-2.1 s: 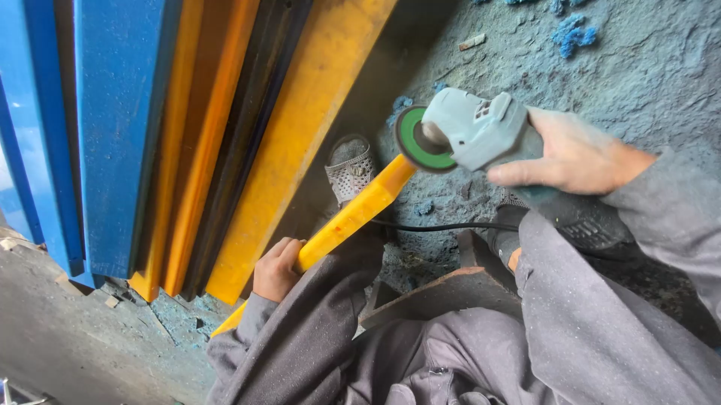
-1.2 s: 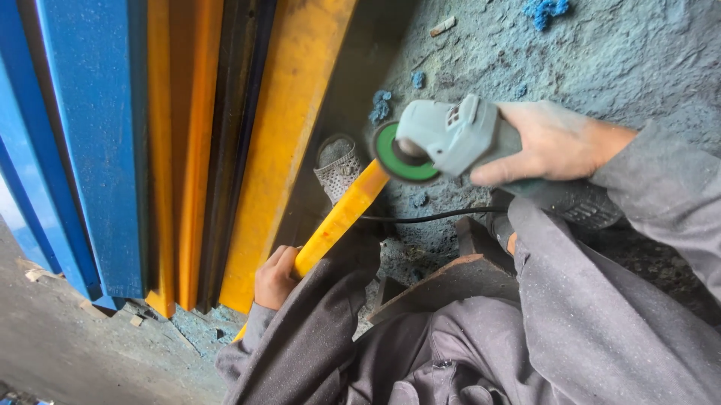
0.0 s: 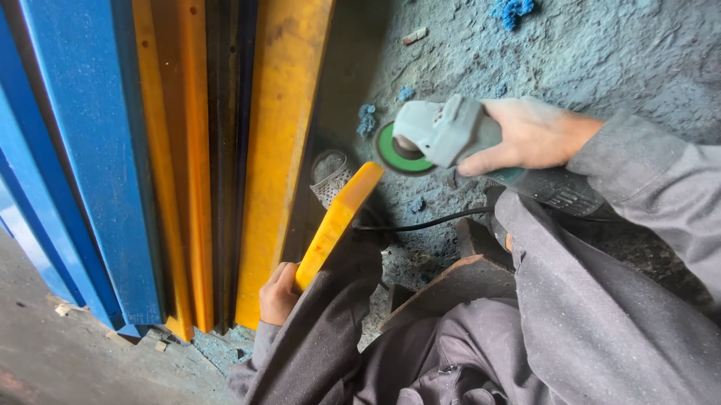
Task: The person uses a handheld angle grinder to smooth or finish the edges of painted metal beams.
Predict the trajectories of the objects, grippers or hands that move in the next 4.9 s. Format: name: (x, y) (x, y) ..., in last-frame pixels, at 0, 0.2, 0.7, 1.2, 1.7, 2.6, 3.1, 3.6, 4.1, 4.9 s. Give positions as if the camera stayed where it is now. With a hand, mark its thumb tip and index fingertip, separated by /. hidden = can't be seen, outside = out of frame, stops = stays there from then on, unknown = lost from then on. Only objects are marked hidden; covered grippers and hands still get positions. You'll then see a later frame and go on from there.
angle grinder with green disc: (479, 144) (513, 152) (557, 132) (558, 119) (425, 120) (254, 48) (188, 93) outside (174, 75) outside
long yellow beam: (322, 245) (305, 229) (265, 157) (291, 179) (175, 215) (167, 161) (168, 169) (161, 182) (119, 189) (174, 175)
left hand: (307, 275)/(302, 271) (301, 267)/(281, 269) (283, 156)/(259, 136) (282, 296)/(262, 281) (167, 280)/(149, 270) (188, 160)/(172, 149) (183, 163)/(162, 141) (183, 163)/(161, 141) (218, 161)/(205, 172) (188, 192)/(162, 182)
right hand: (462, 177)/(465, 131) (502, 185)/(497, 130) (559, 156)/(538, 134) (560, 138)/(536, 114) (420, 152)/(415, 112) (265, 95)/(253, 13) (208, 124)/(180, 58) outside (196, 108)/(166, 35) (361, 41)/(369, 19)

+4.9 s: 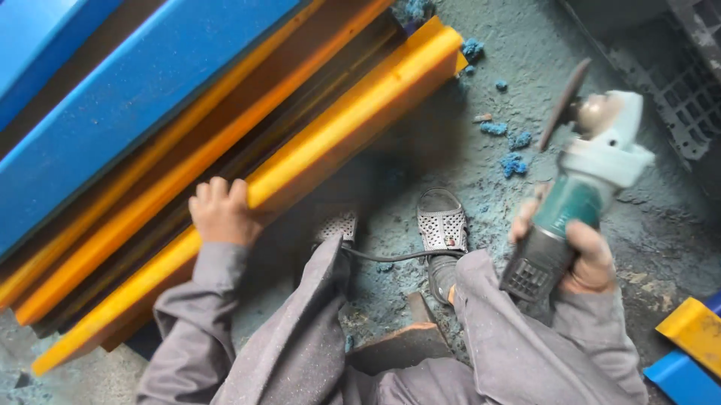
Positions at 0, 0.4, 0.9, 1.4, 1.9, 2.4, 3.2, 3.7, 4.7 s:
angle grinder with green disc: (580, 189) (461, 186) (373, 205) (548, 92) (429, 159) (437, 150) (544, 135) (592, 188) (442, 94)
long yellow beam: (259, 194) (267, 199) (278, 192) (277, 194) (285, 188) (292, 188) (285, 195) (310, 174) (293, 164)
left hand: (253, 212)/(242, 194) (257, 211)/(257, 190) (258, 216)/(261, 194) (265, 212)/(265, 190) (270, 209)/(265, 192) (278, 211)/(267, 196) (277, 216)/(257, 197) (284, 210)/(271, 191) (196, 294)/(184, 284)
right hand: (570, 219)/(551, 194) (445, 242)/(458, 190) (385, 246)/(406, 195) (511, 139)/(565, 101) (433, 205)/(460, 152) (433, 203)/(468, 151) (520, 183)/(537, 147) (568, 240)/(581, 187) (440, 147)/(457, 113)

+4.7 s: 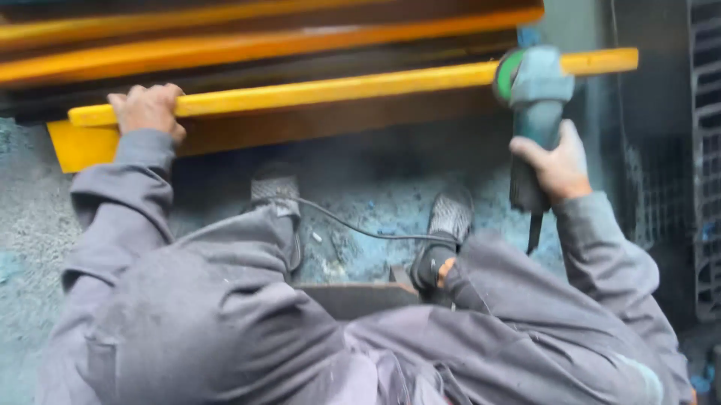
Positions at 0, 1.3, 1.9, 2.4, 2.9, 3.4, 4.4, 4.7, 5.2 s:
angle grinder with green disc: (537, 115) (435, 105) (460, 99) (254, 127) (456, 100) (441, 105) (480, 100) (516, 86) (312, 133)
long yellow beam: (355, 96) (321, 98) (323, 98) (335, 105) (319, 99) (306, 98) (309, 90) (312, 91) (302, 109)
left hand: (175, 132)/(174, 113) (171, 119)/(166, 102) (167, 123)/(162, 105) (179, 115)/(183, 102) (167, 130)/(162, 113) (148, 130)/(149, 116) (158, 126)/(167, 115) (166, 129)/(174, 118) (169, 139)/(169, 125)
right hand: (509, 149)/(530, 138) (422, 138)/(440, 122) (443, 124)/(456, 115) (250, 160)/(280, 131) (441, 128)/(459, 114) (423, 130)/(443, 115) (462, 133)/(482, 114) (496, 114)/(513, 99) (309, 167)/(330, 137)

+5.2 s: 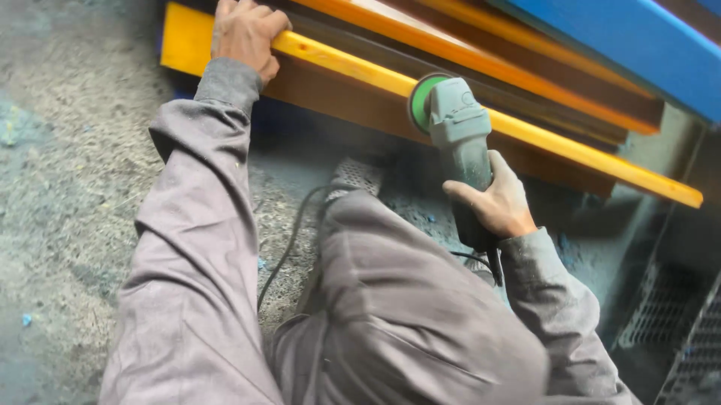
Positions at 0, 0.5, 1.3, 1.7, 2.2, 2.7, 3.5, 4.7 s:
angle grinder with green disc: (463, 152) (361, 129) (503, 164) (386, 114) (444, 147) (439, 154) (450, 164) (392, 137)
long yellow beam: (434, 107) (450, 116) (436, 96) (438, 90) (428, 82) (426, 82) (425, 82) (431, 106)
left hand: (266, 48)/(278, 34) (263, 55)/(255, 29) (254, 48)/(249, 22) (264, 57)/(253, 20) (262, 51)/(249, 35) unknown
right hand: (447, 186)/(471, 163) (353, 171)/(378, 126) (484, 199)/(498, 179) (380, 164)/(404, 117) (426, 187)/(446, 149) (419, 194)/(442, 160) (426, 197)/(445, 163) (373, 179)/(400, 135)

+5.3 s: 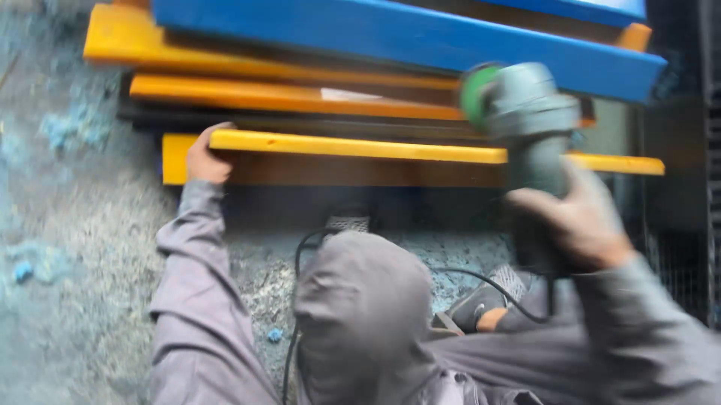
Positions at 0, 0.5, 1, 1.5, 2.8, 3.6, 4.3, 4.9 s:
angle grinder with green disc: (534, 152) outside outside outside outside outside outside (701, 272)
long yellow beam: (434, 158) (496, 137) (491, 124) (480, 130) (551, 106) (511, 8) (455, 105) (470, 90)
left hand: (229, 154)/(230, 126) (357, 44)/(341, 32) (520, 141)/(527, 112) (499, 137)/(511, 125) (573, 108)/(575, 103) outside (459, 64)/(464, 18) (513, 144)/(548, 92)
right hand: (514, 197)/(526, 168) outside outside outside outside/(711, 294) outside unknown

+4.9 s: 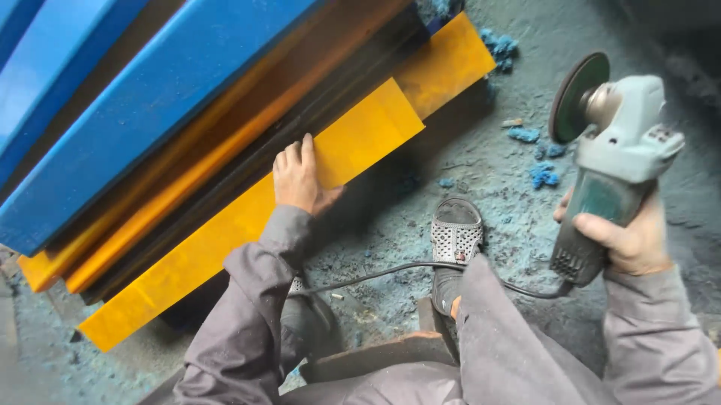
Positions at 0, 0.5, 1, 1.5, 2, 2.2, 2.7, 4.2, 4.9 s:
angle grinder with green disc: (612, 178) (538, 182) (537, 199) (511, 201) (536, 208) (521, 214) (516, 205) (568, 206) (542, 176)
long yellow beam: (259, 211) (280, 197) (300, 197) (314, 207) (321, 216) (323, 219) (320, 219) (314, 219) (354, 239)
left hand: (339, 188)/(307, 133) (341, 192)/(309, 130) (334, 215)/(307, 152) (343, 228)/(313, 167) (336, 244)/(317, 174) (338, 248)/(318, 180) (340, 246)/(320, 182) (361, 205)/(336, 166) (382, 232)/(367, 222)
right hand: (580, 212)/(592, 165) (529, 201)/(519, 172) (533, 216)/(517, 187) (505, 229)/(490, 181) (529, 236)/(506, 189) (522, 244)/(498, 199) (516, 231)/(491, 200) (564, 222)/(539, 195) (535, 198)/(525, 158)

